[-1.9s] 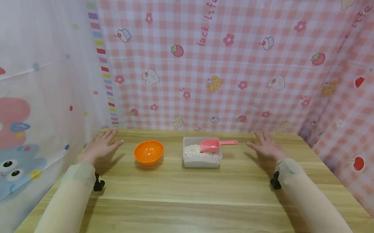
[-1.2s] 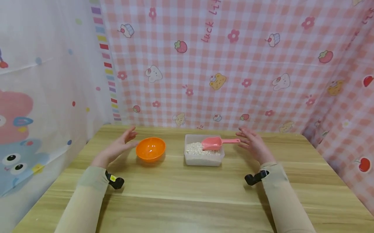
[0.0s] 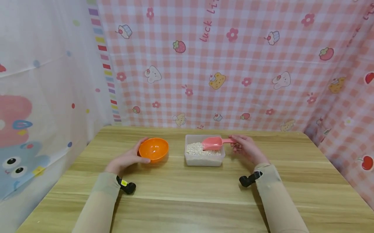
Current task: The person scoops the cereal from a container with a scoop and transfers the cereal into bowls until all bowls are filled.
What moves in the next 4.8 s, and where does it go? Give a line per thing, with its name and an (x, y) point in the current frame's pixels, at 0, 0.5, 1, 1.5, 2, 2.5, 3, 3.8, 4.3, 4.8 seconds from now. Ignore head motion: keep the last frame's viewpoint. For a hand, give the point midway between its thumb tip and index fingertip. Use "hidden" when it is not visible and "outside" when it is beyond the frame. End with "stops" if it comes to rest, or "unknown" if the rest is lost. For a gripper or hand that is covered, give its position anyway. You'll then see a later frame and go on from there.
pink plastic scoop: (216, 142) (216, 143) (216, 142) (216, 143) (216, 142) (216, 143) (216, 141) (208, 145) (202, 146) (203, 147)
left hand: (150, 147) (156, 148) (152, 147) (148, 140) (185, 134) (191, 142) stops
right hand: (227, 136) (227, 138) (226, 138) (226, 137) (227, 137) (226, 138) (227, 132) (219, 137) (212, 139) (213, 139)

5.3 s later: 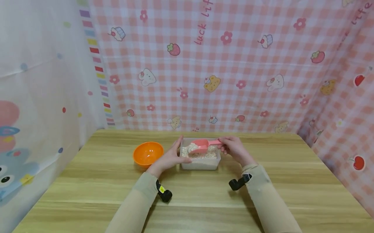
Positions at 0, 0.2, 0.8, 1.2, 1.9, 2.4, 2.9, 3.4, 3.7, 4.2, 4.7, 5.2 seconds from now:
pink plastic scoop: (203, 145) (207, 142) (209, 140) (210, 140) (210, 141) (209, 142) (206, 138) (194, 133) (186, 135) (172, 137) (164, 141) (158, 148)
left hand: (186, 145) (186, 145) (186, 141) (170, 136) (143, 144) (143, 149) stops
right hand: (215, 139) (218, 137) (222, 134) (222, 134) (221, 135) (221, 136) (218, 133) (207, 128) (198, 128) (184, 129) (175, 131) (164, 137)

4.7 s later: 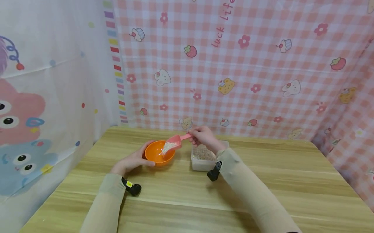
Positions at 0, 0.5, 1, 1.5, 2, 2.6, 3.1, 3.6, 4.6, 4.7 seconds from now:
pink plastic scoop: (176, 141) (170, 147) (171, 147) (192, 141) (215, 139) (225, 140) stops
right hand: (187, 132) (176, 137) (178, 136) (203, 132) (228, 133) (238, 135) stops

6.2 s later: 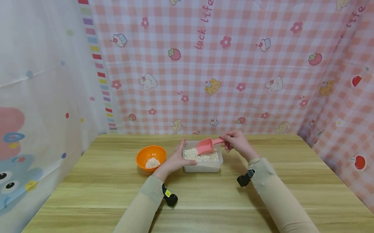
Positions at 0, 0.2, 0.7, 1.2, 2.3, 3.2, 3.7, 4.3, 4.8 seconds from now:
pink plastic scoop: (208, 145) (206, 146) (200, 147) (198, 147) (208, 141) stops
right hand: (218, 136) (215, 137) (207, 139) (205, 140) (219, 136) stops

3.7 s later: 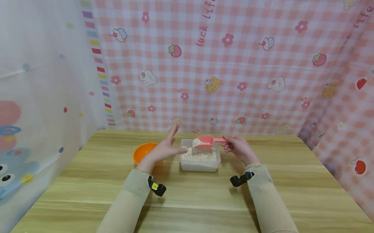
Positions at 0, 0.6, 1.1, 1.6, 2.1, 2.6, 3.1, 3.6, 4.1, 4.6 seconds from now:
pink plastic scoop: (208, 142) (207, 142) (208, 142) (208, 142) (209, 141) (205, 140) (188, 136) (169, 136) (159, 142) (151, 148)
left hand: (182, 135) (144, 140) (140, 150) (142, 153) stops
right hand: (220, 136) (217, 137) (219, 136) (219, 136) (221, 135) (215, 135) (200, 130) (182, 128) (171, 133) (160, 139)

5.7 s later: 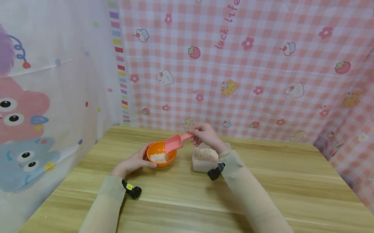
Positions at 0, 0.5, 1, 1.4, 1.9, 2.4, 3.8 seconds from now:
pink plastic scoop: (176, 141) (211, 138) (222, 139) (224, 139) (226, 139) (225, 142) (224, 153)
left hand: (157, 151) (158, 151) (157, 151) (160, 136) (198, 138) (202, 147) (201, 149)
right hand: (187, 132) (224, 131) (235, 133) (237, 134) (240, 134) (238, 136) (232, 142)

